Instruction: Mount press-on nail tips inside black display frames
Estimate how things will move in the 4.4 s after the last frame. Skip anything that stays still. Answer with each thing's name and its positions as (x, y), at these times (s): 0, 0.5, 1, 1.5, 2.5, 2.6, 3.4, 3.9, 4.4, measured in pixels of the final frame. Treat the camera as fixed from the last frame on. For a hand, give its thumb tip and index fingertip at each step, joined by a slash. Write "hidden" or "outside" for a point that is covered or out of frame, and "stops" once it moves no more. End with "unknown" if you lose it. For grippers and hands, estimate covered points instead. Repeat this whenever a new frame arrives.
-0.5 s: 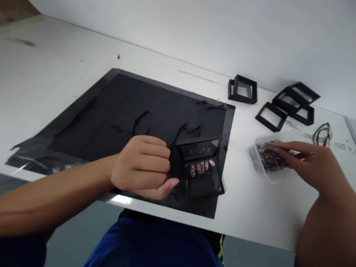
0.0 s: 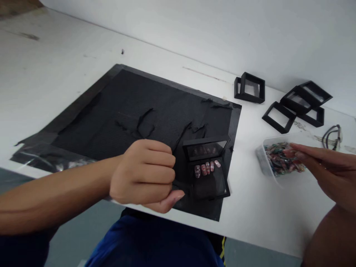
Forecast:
left hand: (181, 195)/(158, 190) (179, 198)/(155, 192) (183, 197)/(160, 192) (187, 197)/(163, 194) (189, 197)/(163, 195) (188, 197)/(162, 195) (185, 197)/(165, 194) (186, 195)/(166, 193) (188, 195)/(167, 193)
right hand: (298, 158)/(296, 146) (305, 160)/(305, 149) (279, 168)/(281, 163) (278, 163)/(284, 158) (295, 156)/(299, 156) (296, 156)/(301, 154) (301, 171)/(302, 156) (297, 177)/(294, 154) (295, 174)/(290, 154)

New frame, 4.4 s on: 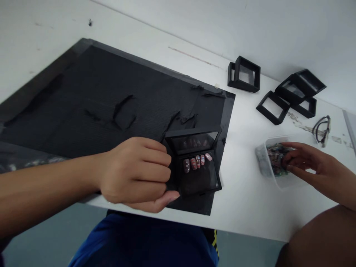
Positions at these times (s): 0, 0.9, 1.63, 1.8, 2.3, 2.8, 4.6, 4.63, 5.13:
pink-purple pointed nail tip: hidden hidden hidden hidden (297, 139) (200, 192) (185, 181) stops
left hand: (174, 193)/(150, 192) (174, 195)/(149, 193) (170, 197)/(145, 194) (170, 197)/(145, 195) (173, 195)/(142, 193) (181, 200)/(143, 195) (181, 205)/(184, 192) (181, 205)/(184, 192) (181, 199)/(187, 196)
right hand: (287, 165)/(282, 145) (289, 163)/(285, 149) (302, 151)/(297, 140) (304, 151)/(301, 137) (304, 142)/(303, 135) (231, 192)/(205, 194) (307, 162)/(316, 160) (302, 165)/(312, 162) (276, 165)/(280, 159)

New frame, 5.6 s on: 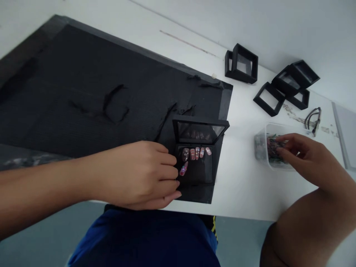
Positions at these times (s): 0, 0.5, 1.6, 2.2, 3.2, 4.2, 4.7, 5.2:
left hand: (179, 189)/(175, 174) (179, 191)/(168, 188) (171, 194)/(180, 190) (180, 190)/(186, 186) (182, 187)/(173, 180) (180, 196)/(168, 187) (179, 190)/(185, 182) (180, 188)/(183, 179)
right hand: (275, 150)/(275, 143) (268, 143)/(270, 141) unknown

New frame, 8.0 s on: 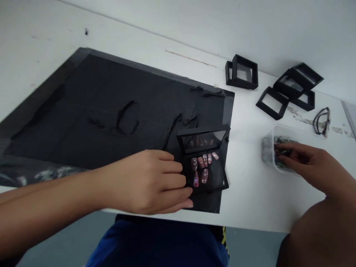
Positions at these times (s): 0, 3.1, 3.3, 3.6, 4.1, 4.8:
left hand: (191, 199)/(191, 190) (187, 196)/(185, 186) (189, 198)/(185, 184) (190, 197)/(187, 188) stops
right hand: (279, 157)/(278, 150) (290, 158)/(288, 150) unknown

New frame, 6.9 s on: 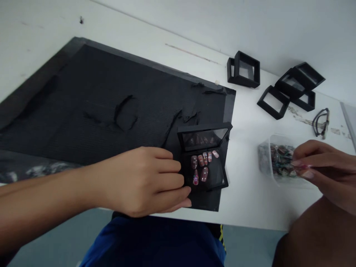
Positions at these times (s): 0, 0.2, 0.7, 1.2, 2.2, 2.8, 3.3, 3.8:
nail tip with multicolored gems: (301, 168) (299, 165) (324, 182) (235, 208) (213, 180) (213, 175) (210, 180) (210, 174)
left hand: (188, 199)/(188, 190) (188, 198)/(190, 189) (187, 198)/(188, 190) (192, 199)/(177, 190) (193, 201)/(178, 194) (189, 194)/(175, 190) (188, 178)/(176, 181) (187, 181)/(181, 183)
right hand: (297, 171)/(298, 169) (296, 169)/(303, 170) (333, 171)/(318, 184) (235, 201)/(233, 201) (219, 186)/(222, 181) (217, 180)/(220, 179) (214, 184)/(218, 177) (214, 181)/(219, 172)

